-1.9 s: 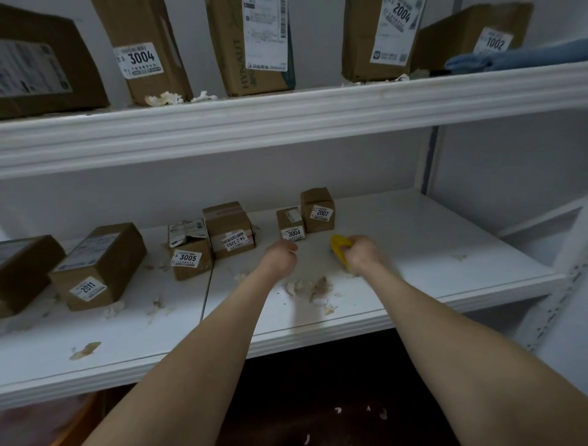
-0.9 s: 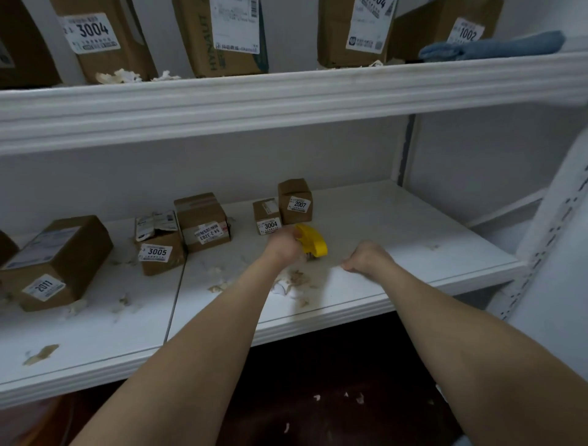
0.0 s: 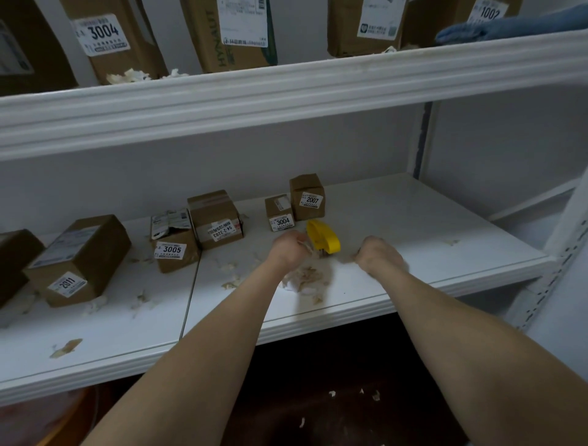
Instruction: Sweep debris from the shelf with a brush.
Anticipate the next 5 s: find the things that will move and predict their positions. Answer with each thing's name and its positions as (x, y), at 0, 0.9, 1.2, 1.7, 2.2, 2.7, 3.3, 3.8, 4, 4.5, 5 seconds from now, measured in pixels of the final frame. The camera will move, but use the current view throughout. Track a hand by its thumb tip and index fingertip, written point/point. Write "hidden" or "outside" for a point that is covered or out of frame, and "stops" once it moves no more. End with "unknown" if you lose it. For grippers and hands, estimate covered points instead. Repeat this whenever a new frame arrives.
pile of paper scraps: (306, 279) (306, 279) (306, 279) (293, 286) (301, 289) (306, 288) (300, 287) (299, 284) (301, 283) (306, 279) (306, 279)
left hand: (300, 245)/(305, 241) (296, 252)/(303, 246) (284, 262)/(292, 254) (284, 280)/(283, 266) (291, 281)/(292, 281) (287, 273)/(286, 277) (278, 283)/(278, 285) (286, 268)/(282, 272) (283, 262)/(282, 269) (290, 266)/(292, 270) (289, 264)/(291, 268)
right hand: (363, 257)/(365, 254) (344, 261)/(345, 261) (308, 277)/(306, 270) (293, 279)/(288, 276) (295, 274)/(293, 277) (302, 267)/(297, 266) (293, 269)/(285, 263) (292, 261)/(288, 254) (299, 261)/(298, 253) (305, 266)/(305, 262) (310, 258)/(304, 255)

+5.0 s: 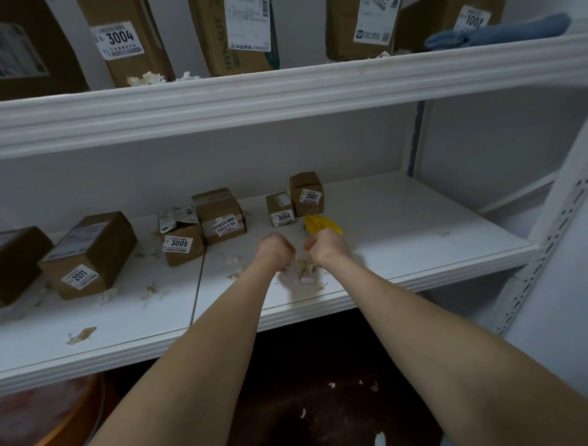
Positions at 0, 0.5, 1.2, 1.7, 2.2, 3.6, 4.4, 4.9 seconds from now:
yellow scrub brush: (322, 225) (322, 229) (314, 227) (332, 225) (325, 224) (339, 226) (430, 206) (419, 216)
left hand: (292, 254)/(293, 258) (299, 238)/(303, 235) (308, 239)/(307, 246) (286, 260)/(288, 258) (299, 238)/(298, 241) (268, 240)/(274, 232) (358, 225)/(366, 221) (355, 228)/(362, 224)
right hand: (312, 249)/(306, 247) (330, 217)/(347, 213) (324, 219)/(322, 220) (340, 210)/(342, 218) (334, 210)/(337, 216) (337, 218)/(342, 220) (437, 207)/(437, 216) (419, 217)/(421, 222)

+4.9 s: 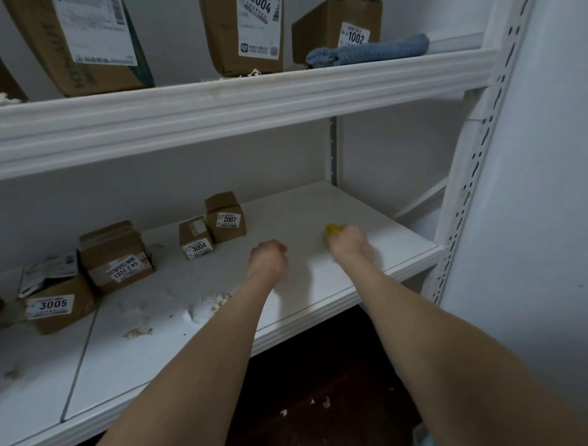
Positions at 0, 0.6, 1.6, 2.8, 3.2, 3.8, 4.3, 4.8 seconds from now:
yellow scrub brush: (334, 233) (294, 247) (254, 265) stops
left hand: (272, 253)/(282, 246) (227, 254)/(234, 250) (307, 229)/(313, 225) (330, 249)/(335, 245) (324, 241)/(328, 237) (250, 251)/(250, 253) (202, 287)/(204, 286) (198, 314)/(194, 309)
right hand: (334, 234)/(339, 237) (294, 240)/(299, 242) (343, 239)/(347, 237) (370, 245)/(374, 244) (342, 234)/(338, 239) (259, 254)/(254, 246) (213, 285)/(208, 286) (209, 310)/(212, 312)

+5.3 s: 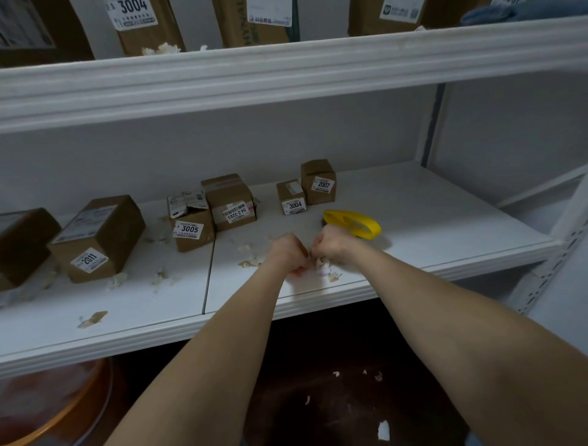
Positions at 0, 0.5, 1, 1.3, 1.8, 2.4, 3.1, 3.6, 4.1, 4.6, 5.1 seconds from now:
yellow scrub brush: (352, 224) (352, 223) (323, 233) (320, 214) (294, 229) (278, 207) (264, 190) (264, 203) (274, 222) (264, 223) (306, 221)
small cardboard box labeled 3004: (291, 197) (291, 197) (291, 197) (291, 197) (291, 197) (291, 197) (303, 189) stops
left hand: (311, 265)/(307, 261) (306, 257)/(306, 260) (278, 244)/(274, 242) (255, 240)/(252, 239) (271, 235)/(271, 237) (252, 227)/(255, 222) (245, 210)/(241, 196) (237, 218)/(233, 208) (239, 234)/(229, 223) (241, 239)/(239, 237) (241, 234)/(245, 232)
right hand: (313, 256)/(316, 257) (323, 225)/(329, 226) (342, 227)/(343, 224) (321, 205)/(333, 213) (290, 219)/(299, 217) (283, 200)/(289, 213) (269, 184)/(273, 192) (264, 193)/(271, 203) (274, 209)/(280, 214) (264, 213)/(269, 220) (307, 211)/(315, 222)

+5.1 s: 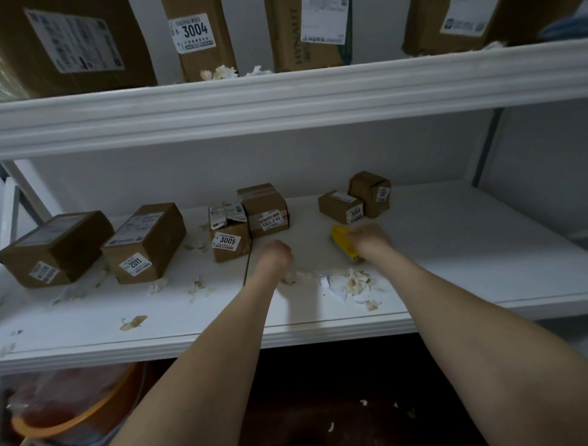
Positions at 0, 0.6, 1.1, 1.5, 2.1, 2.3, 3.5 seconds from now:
yellow scrub brush: (345, 242) (435, 246) (362, 260) (395, 259) (434, 260) (391, 263) (290, 271)
pile of paper scraps: (353, 285) (353, 285) (365, 301) (398, 381) stops
left hand: (277, 250)/(281, 247) (317, 256)/(319, 256) (319, 251)/(322, 251) (309, 258)/(311, 259) (311, 261)/(315, 259) (316, 265)/(320, 267) (284, 269)/(285, 279)
right hand: (346, 230)/(354, 243) (444, 242)/(450, 256) (364, 263)/(372, 270) (401, 262)/(403, 271) (441, 265)/(442, 270) (397, 267)/(396, 274) (346, 245)/(344, 245)

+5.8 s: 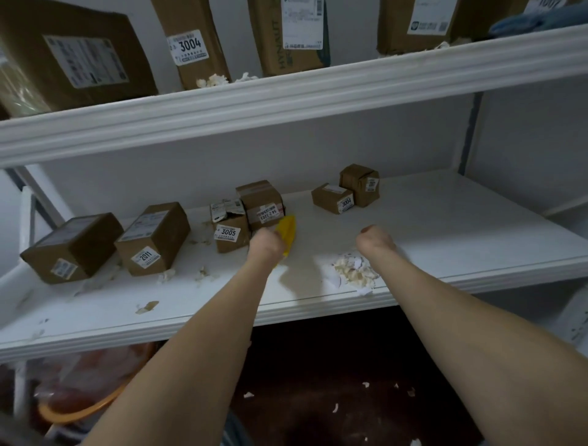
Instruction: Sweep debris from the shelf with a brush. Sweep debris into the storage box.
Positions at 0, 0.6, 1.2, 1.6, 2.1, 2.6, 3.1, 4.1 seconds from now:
yellow scrub brush: (286, 236) (310, 260) (313, 258) (312, 235) (316, 243) (310, 242) (310, 242) hidden
left hand: (273, 237)/(272, 245) (300, 255)/(298, 260) (307, 252)/(305, 257) (301, 232)/(299, 242) (312, 228)/(300, 230) (377, 219)/(386, 215) (450, 267)/(463, 264) outside
right hand: (365, 238)/(360, 241) (362, 239)/(359, 240) (366, 242)/(368, 244) (381, 237)/(383, 238) (381, 236)/(385, 238) (387, 233)/(398, 224) (495, 268)/(493, 253) outside

